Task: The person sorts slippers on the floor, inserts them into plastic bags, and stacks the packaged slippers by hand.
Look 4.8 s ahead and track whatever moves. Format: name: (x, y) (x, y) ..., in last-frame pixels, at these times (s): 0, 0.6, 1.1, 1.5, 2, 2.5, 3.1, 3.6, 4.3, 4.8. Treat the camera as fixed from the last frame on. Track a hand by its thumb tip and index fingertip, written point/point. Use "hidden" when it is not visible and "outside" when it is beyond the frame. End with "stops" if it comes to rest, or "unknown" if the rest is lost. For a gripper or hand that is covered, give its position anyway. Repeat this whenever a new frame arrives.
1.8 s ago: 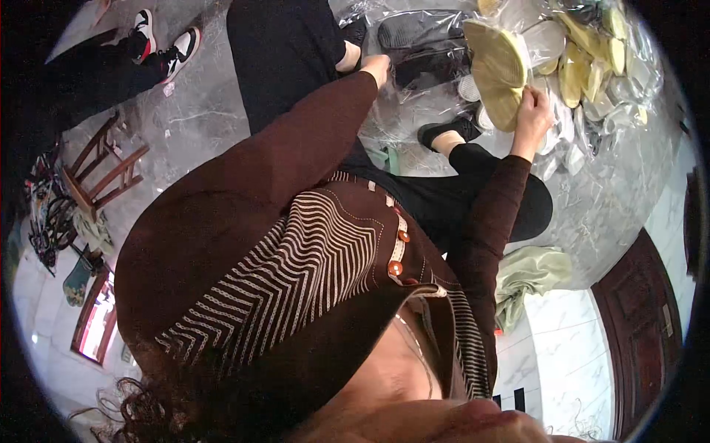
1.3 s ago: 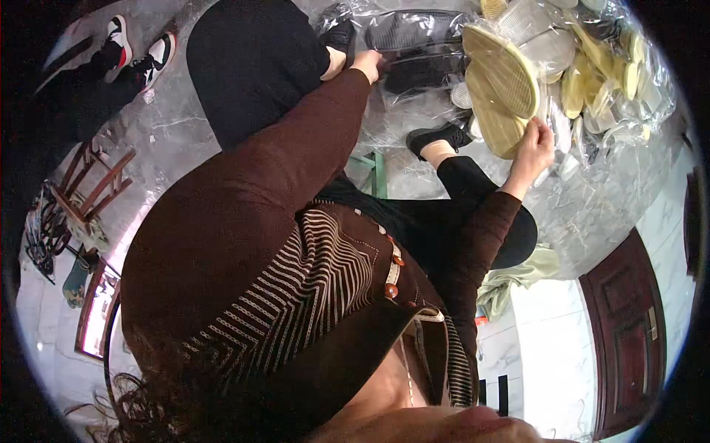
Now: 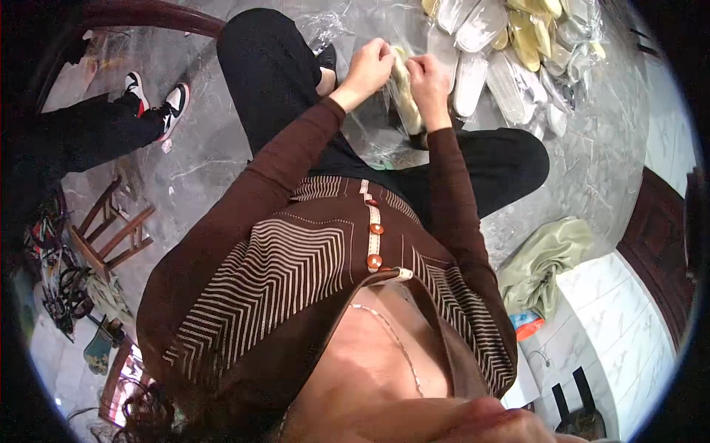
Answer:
pair of yellow slippers: (405, 89) (393, 77) (387, 57) (381, 40) (382, 5) stops
pair of white slippers: (472, 20) (472, 20) (472, 20) (472, 20) (472, 20) (467, 14) (421, 58) (409, 78) (411, 66) (363, 82)
clear plastic bag: (377, 122) (376, 127) (387, 116) (346, 21) outside outside outside outside (314, 7) (318, 38)
clear plastic bag: (405, 89) (399, 78) (381, 63) (365, 1) outside outside outside hidden hidden hidden
clear plastic bag: (472, 20) (472, 20) (472, 20) (472, 20) (472, 20) (466, 12) (421, 51) (409, 69) (407, 55) (362, 31)
left hand: (393, 55)/(386, 55) (392, 43)/(389, 41) (372, 20)/(376, 22) outside outside outside outside outside outside outside
right hand: (415, 61)/(418, 61) (410, 56)/(413, 53) (388, 44)/(391, 42) outside (475, 42)/(477, 43) (462, 31)/(461, 34) (390, 79)/(381, 80) (435, 50)/(438, 49) (442, 38)/(446, 46) outside

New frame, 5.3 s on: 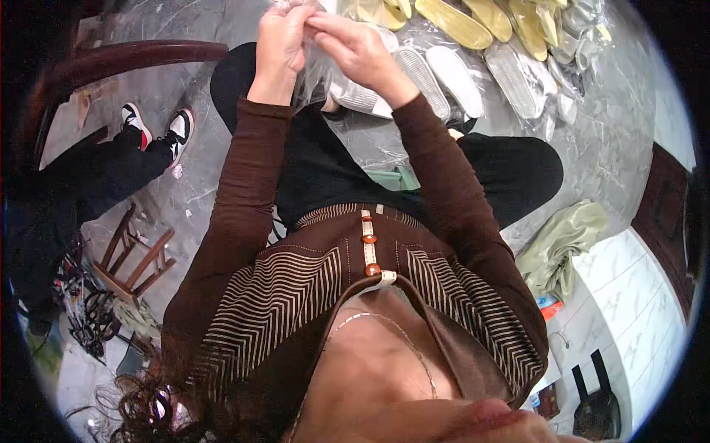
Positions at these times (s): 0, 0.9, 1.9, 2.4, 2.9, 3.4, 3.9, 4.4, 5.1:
pair of black slippers: (362, 75) (362, 75) (362, 75) (362, 75) (362, 75) (362, 75) (362, 75) (362, 75) (340, 35)
pair of white slippers: (438, 83) (425, 82) (436, 62) (436, 62) (436, 62) (436, 62) (436, 62) (436, 62) (408, 41)
clear plastic bag: (314, 66) (296, 15) (366, 35) (446, 89) (489, 258) (493, 304) hidden hidden hidden
clear plastic bag: (319, 61) (307, 5) hidden hidden hidden hidden hidden hidden hidden
clear plastic bag: (438, 83) (425, 82) (428, 20) (454, 80) hidden hidden hidden hidden hidden
left hand: (311, 5)/(316, 5) outside (358, 29)/(361, 15) (444, 138)/(454, 112) (521, 166)/(540, 157) (401, 70)/(400, 62) (386, 45)/(379, 37) (349, 38)/(343, 38) (361, 56)/(360, 54)
right hand: (326, 26)/(321, 24) (422, 42)/(424, 44) (463, 44)/(469, 43) (440, 107)/(447, 89) (574, 241)/(573, 237) (483, 310)/(480, 312) (446, 280)/(445, 284) (542, 265)/(541, 264) (420, 41)/(435, 38)

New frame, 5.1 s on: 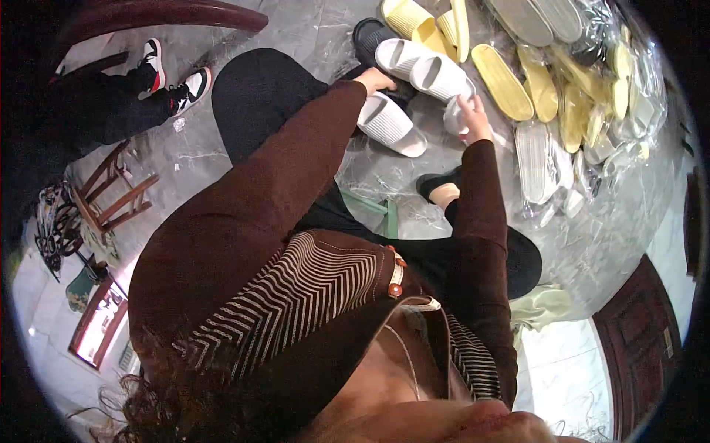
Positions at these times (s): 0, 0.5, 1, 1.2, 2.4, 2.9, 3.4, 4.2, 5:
pair of black slippers: (379, 61) (378, 78) (453, 82) (496, 52) hidden hidden hidden hidden hidden
pair of white slippers: (390, 124) (430, 138) (470, 150) (475, 216) hidden hidden hidden hidden hidden
pair of white slippers: (447, 89) (451, 103) hidden hidden hidden hidden hidden hidden hidden
left hand: (394, 87)/(394, 83) (415, 119)/(418, 115) (437, 170)/(437, 162) (435, 188)/(433, 170) (262, 19)/(271, 11) (377, 20)/(376, 12) (400, 23)/(400, 22) unknown
right hand: (459, 98)/(476, 97) (437, 125)/(447, 123) (451, 176)/(449, 156) (462, 181)/(462, 148) (449, 144)/(451, 141) (447, 47)/(464, 43) (444, 57)/(453, 53) (472, 158)/(476, 149) (414, 175)/(417, 166)

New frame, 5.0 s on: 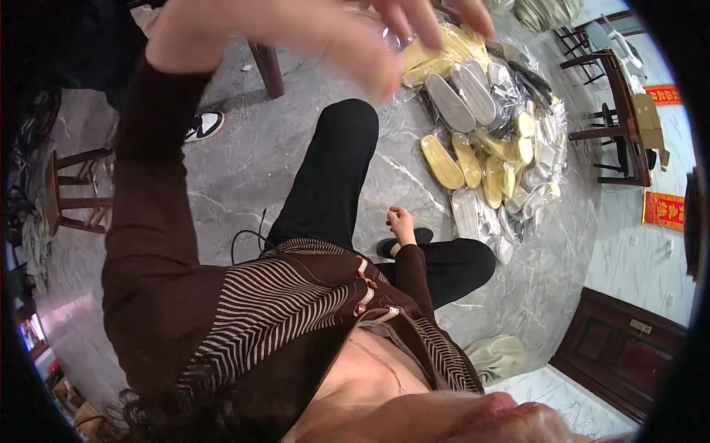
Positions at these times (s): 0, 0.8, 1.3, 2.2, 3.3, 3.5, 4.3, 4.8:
pair of yellow slippers: (460, 44) (460, 44) (460, 44) (447, 46) (477, 59) (478, 64) (430, 80) (400, 127)
bagged pair of black slippers: hidden hidden (501, 109) (493, 118) (416, 194) (416, 194) (416, 194) hidden
bagged pair of yellow slippers: (526, 135) (526, 135) (526, 135) (526, 135) (489, 138) (489, 142) (484, 139) (457, 159)
clear plastic bag: hidden hidden hidden (444, 54) (476, 62) (476, 69) (427, 84) (401, 131)
left hand: (411, 130)/(447, 87) (333, 188)/(457, 85) (372, 29)/(359, 28) (421, 55)/(414, 45) (463, 58)/(469, 48) (459, 61)/(463, 51) (444, 115)/(444, 115) (428, 174)/(427, 174)
right hand: (390, 212)/(390, 208) (387, 211)/(391, 207) (502, 124)/(506, 124) (481, 120)/(493, 106) (471, 154)/(485, 135) (468, 158)/(482, 140) (472, 140)/(475, 142) (449, 173)/(448, 173)

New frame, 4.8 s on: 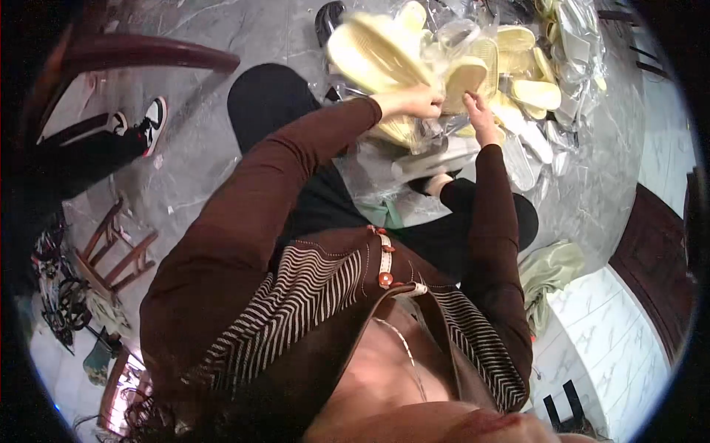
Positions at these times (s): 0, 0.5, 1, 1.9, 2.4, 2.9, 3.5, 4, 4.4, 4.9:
pair of yellow slippers: (379, 58) (465, 196) (459, 201) (469, 168) (470, 156) (466, 161) (470, 164) (460, 155) (465, 152) (488, 167)
clear plastic bag: (383, 61) (456, 145) (421, 139) (454, 137) (456, 130) (450, 134) (448, 128) (447, 125) (466, 130) (507, 143)
left hand: (436, 109)/(437, 107) (428, 127)/(435, 130) (388, 86)/(399, 96) (404, 114)/(406, 97) (392, 101)/(394, 97) (410, 110)/(412, 105) (387, 85)/(394, 80) (382, 78)/(388, 73) (383, 80)/(387, 75) (373, 59)/(379, 52)
right hand: (466, 94)/(466, 91) (491, 160)/(488, 151) (484, 150)/(473, 138) (505, 162)/(515, 156) (516, 161)/(520, 149) (513, 158)/(514, 147) (501, 151)/(511, 128) (513, 143)/(509, 138) (535, 156)/(531, 152) (562, 166)/(556, 160)

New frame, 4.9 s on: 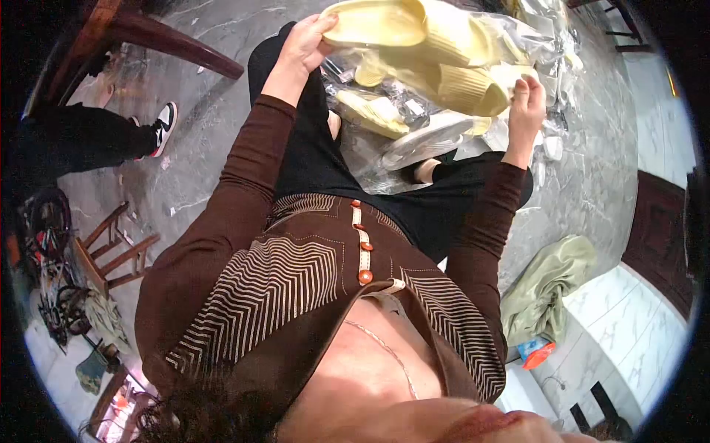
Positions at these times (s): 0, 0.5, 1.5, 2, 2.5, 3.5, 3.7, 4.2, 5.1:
pair of yellow slippers: (427, 53) (422, 47) outside hidden hidden hidden hidden hidden hidden
bagged pair of white slippers: (428, 140) (428, 140) (428, 140) (428, 140) (428, 140) (428, 140) (428, 140) (430, 137) (434, 113)
clear plastic bag: (460, 66) (480, 63) (565, 75) (476, 74) hidden hidden hidden hidden hidden
left hand: (335, 17)/(342, 16) (321, 29)/(328, 26) outside unknown
right hand: (523, 82)/(518, 82) (558, 46)/(555, 39) (615, 151)/(617, 142) (542, 104)/(533, 100) (572, 222)/(572, 220) (423, 328)/(422, 331) (437, 332)/(436, 335) (559, 216)/(564, 214) (464, 71)/(464, 72)

